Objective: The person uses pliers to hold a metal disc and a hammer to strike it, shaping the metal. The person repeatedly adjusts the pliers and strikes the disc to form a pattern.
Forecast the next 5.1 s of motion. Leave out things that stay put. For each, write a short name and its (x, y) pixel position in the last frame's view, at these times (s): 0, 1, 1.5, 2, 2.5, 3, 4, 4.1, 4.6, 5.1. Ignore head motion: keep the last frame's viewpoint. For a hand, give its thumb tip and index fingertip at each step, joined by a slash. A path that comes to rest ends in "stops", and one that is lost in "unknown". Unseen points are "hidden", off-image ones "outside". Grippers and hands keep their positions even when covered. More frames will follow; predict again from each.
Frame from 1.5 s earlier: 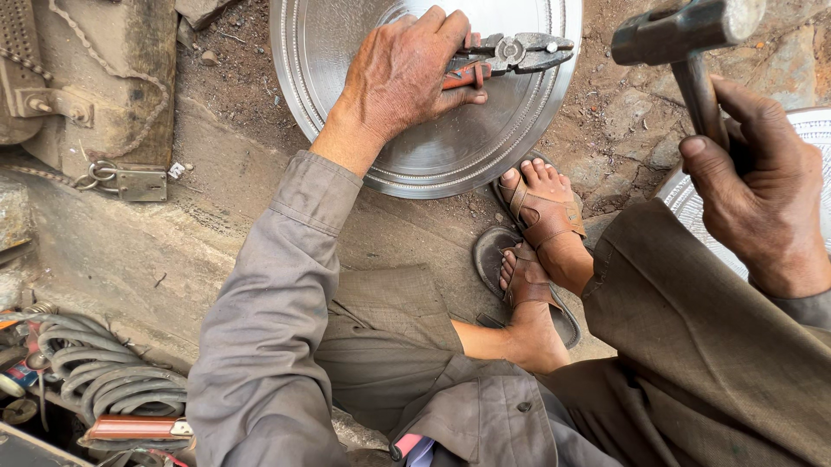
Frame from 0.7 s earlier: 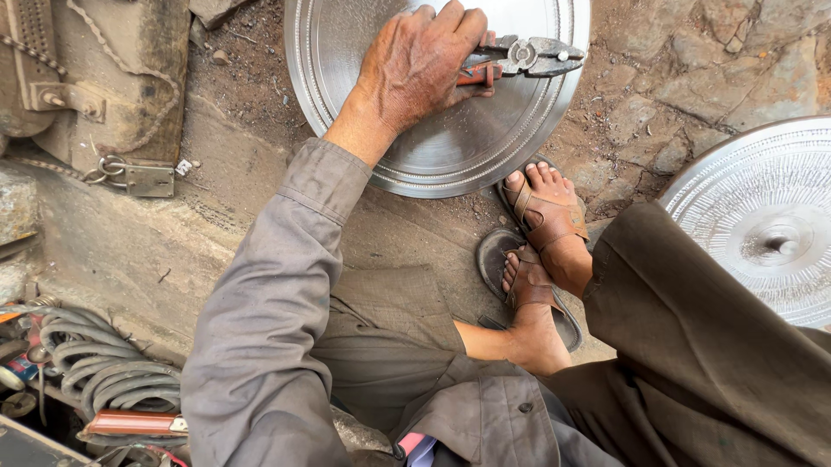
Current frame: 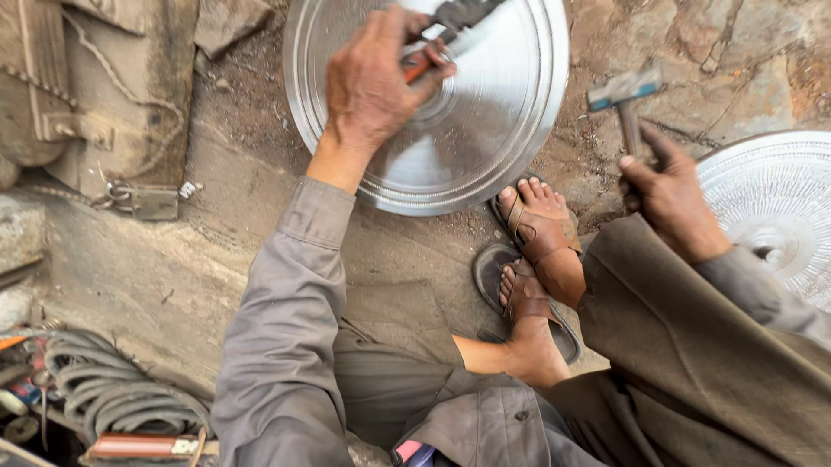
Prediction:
red-handled pliers: (448, 26) outside (244, 56) (260, 24) outside outside outside outside outside outside
small hammer with blue-marked head: (628, 123) (601, 145) (601, 145) (601, 145) (601, 145) (609, 143) (613, 143) (613, 144) (615, 144) (663, 67)
left hand: (458, 68)/(417, 30) outside (288, 71)/(279, 82) (304, 49)/(282, 72) (423, 49)/(374, 44) (463, 42)/(407, 26) stops
right hand: (620, 161)/(630, 120) (537, 129)/(528, 136) (546, 20)/(548, 37) (551, 46)/(553, 48) (589, 151)/(623, 139) (508, 209)/(509, 187) (503, 200)/(518, 186) (502, 200)/(518, 186) (503, 202)/(517, 186) (503, 195)/(518, 184)

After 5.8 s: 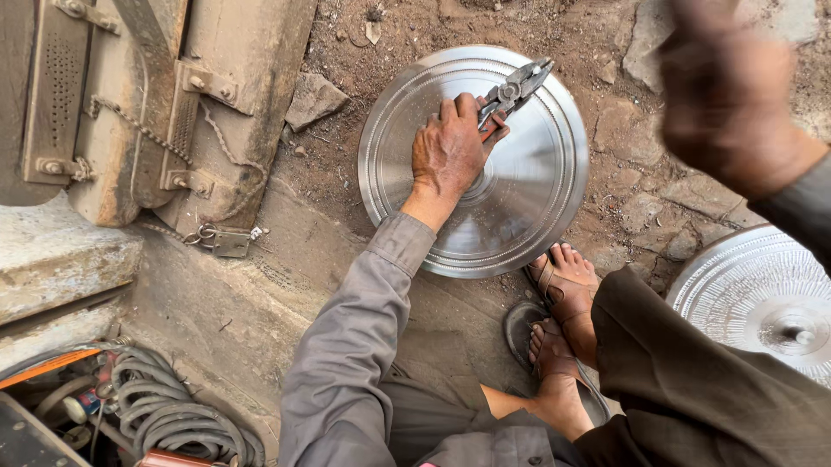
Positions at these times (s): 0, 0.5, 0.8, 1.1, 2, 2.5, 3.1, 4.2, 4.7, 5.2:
small hammer with blue-marked head: (682, 131) (693, 84) (693, 97) (698, 98) (678, 90) (665, 84) (688, 88) (640, 55) (693, 79) (684, 80)
right hand: (576, 173)/(569, 146) (689, 123)/(706, 67) (693, 144)/(706, 93) (697, 154)/(713, 106) (569, 206)/(555, 172) (668, 126)/(677, 66) (686, 130)/(698, 74) (664, 93)/(657, 46) (689, 124)/(703, 67) (581, 228)/(574, 199)

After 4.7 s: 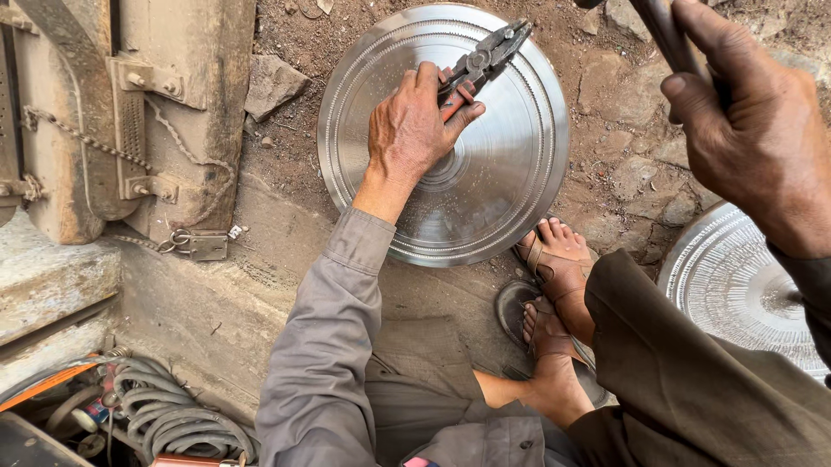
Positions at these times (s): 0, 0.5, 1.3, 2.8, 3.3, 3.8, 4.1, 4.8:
red-handled pliers: (482, 64) (482, 64) (483, 68) (504, 74) (492, 71) stops
small hammer with blue-marked head: (667, 32) (668, 27) (664, 39) (580, 31) (680, 53) (689, 48) (679, 43) (665, 41)
right hand: (669, 85)/(683, 13) (564, 203)/(555, 173) (669, 89)/(673, 19) (604, 96)/(589, 51) (679, 99)/(696, 24) (688, 93)/(700, 19) (683, 89)/(698, 18) (593, 179)/(585, 138)

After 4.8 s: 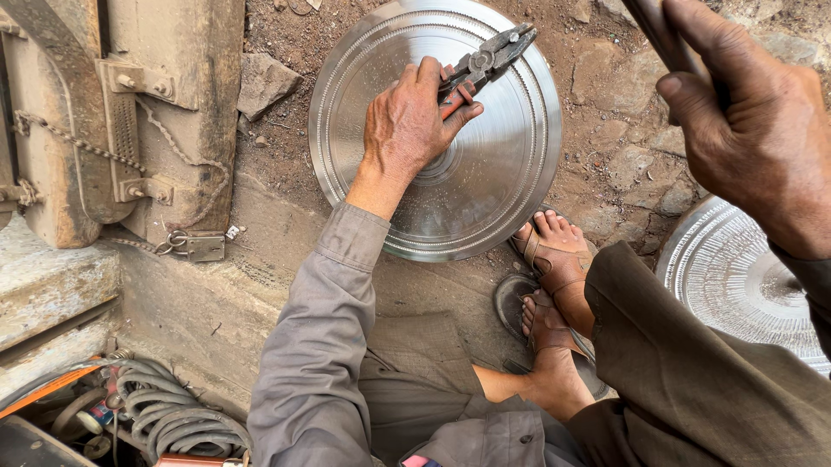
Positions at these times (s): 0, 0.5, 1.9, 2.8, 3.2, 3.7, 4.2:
small hammer with blue-marked head: (660, 29) hidden (693, 47) (696, 49) (685, 51) (683, 47) (682, 43)
right hand: (590, 171)/(580, 130) (563, 159)/(548, 121) (570, 176)/(563, 127) (683, 105)/(698, 32) (689, 117)/(702, 46) (534, 245)/(521, 215) (673, 95)/(683, 30)

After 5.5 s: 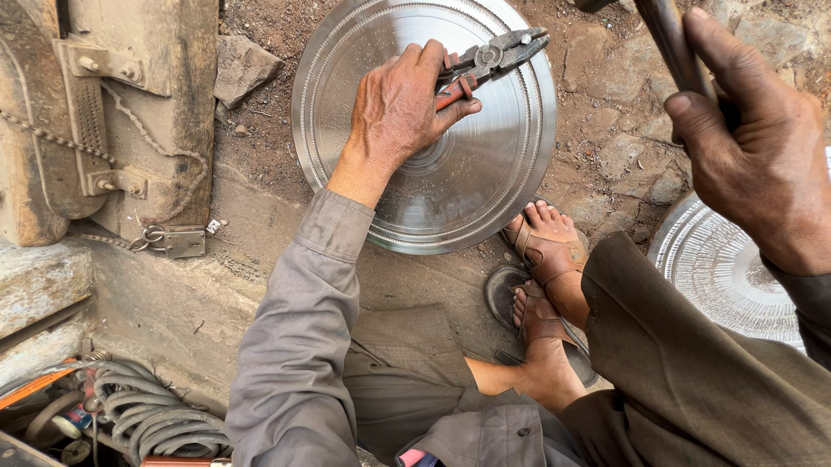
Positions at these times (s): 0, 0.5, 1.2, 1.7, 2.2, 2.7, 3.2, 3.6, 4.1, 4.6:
red-handled pliers: (490, 60) (491, 65) (494, 61) (496, 64) (497, 70) (502, 62) outside (276, 1) (249, 63) (241, 95)
small hammer with blue-marked head: (673, 45) (673, 28) (657, 60) (664, 52) (659, 60) (654, 68) (620, 134) (606, 187) stops
left hand: (482, 114)/(443, 67) (483, 106)/(443, 67) (485, 109)/(445, 65) (483, 115)/(446, 66) (485, 107)/(447, 71) (491, 102)/(451, 64) (355, 3)/outside (295, 5)/(308, 29) (282, 76)/(282, 83) (284, 104)/(277, 116)
right hand: (679, 112)/(705, 37) (531, 235)/(514, 206) (686, 123)/(712, 49) (683, 120)/(705, 51) (518, 231)/(508, 202) (682, 111)/(700, 34) (615, 168)/(622, 145) (542, 154)/(532, 142) (541, 92)/(540, 91) (540, 66)/(541, 65)

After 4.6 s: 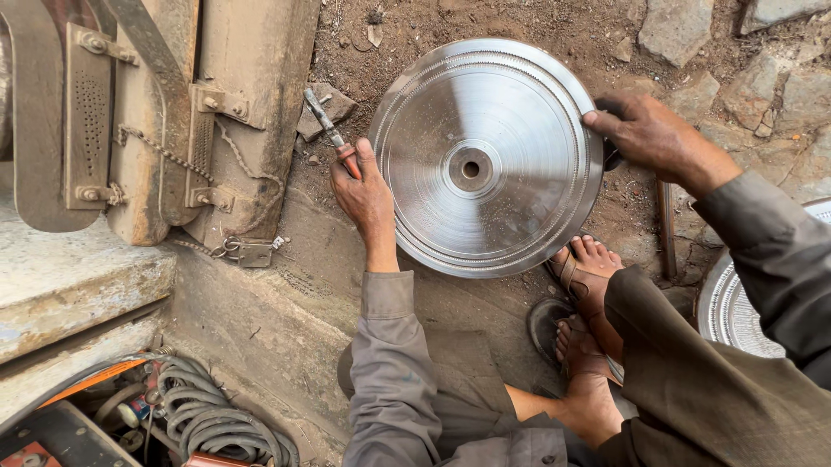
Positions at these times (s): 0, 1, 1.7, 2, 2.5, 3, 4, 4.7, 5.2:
red-handled pliers: (331, 131) (533, 216) (536, 174) (494, 93) (501, 86) (502, 84) stops
small hammer with blue-marked head: (665, 201) (665, 201) (665, 201) (665, 201) (696, 175) (711, 171) (494, 119) (687, 75) (697, 74)
left hand: (366, 139)/(355, 149) (543, 253)/(512, 238) (545, 217)/(511, 198) (509, 134)/(460, 124) (513, 126)/(464, 114) (513, 123)/(468, 109) (501, 106)/(463, 106) (514, 122)/(465, 113) (516, 123)/(468, 108)
right hand: (592, 114)/(592, 113) (567, 197)/(563, 197) (594, 157)/(587, 145) (653, 194)/(686, 183) (653, 212)/(674, 200) (571, 244)/(584, 227) (609, 113)/(599, 69) (705, 121)/(718, 53) (618, 212)/(613, 169)

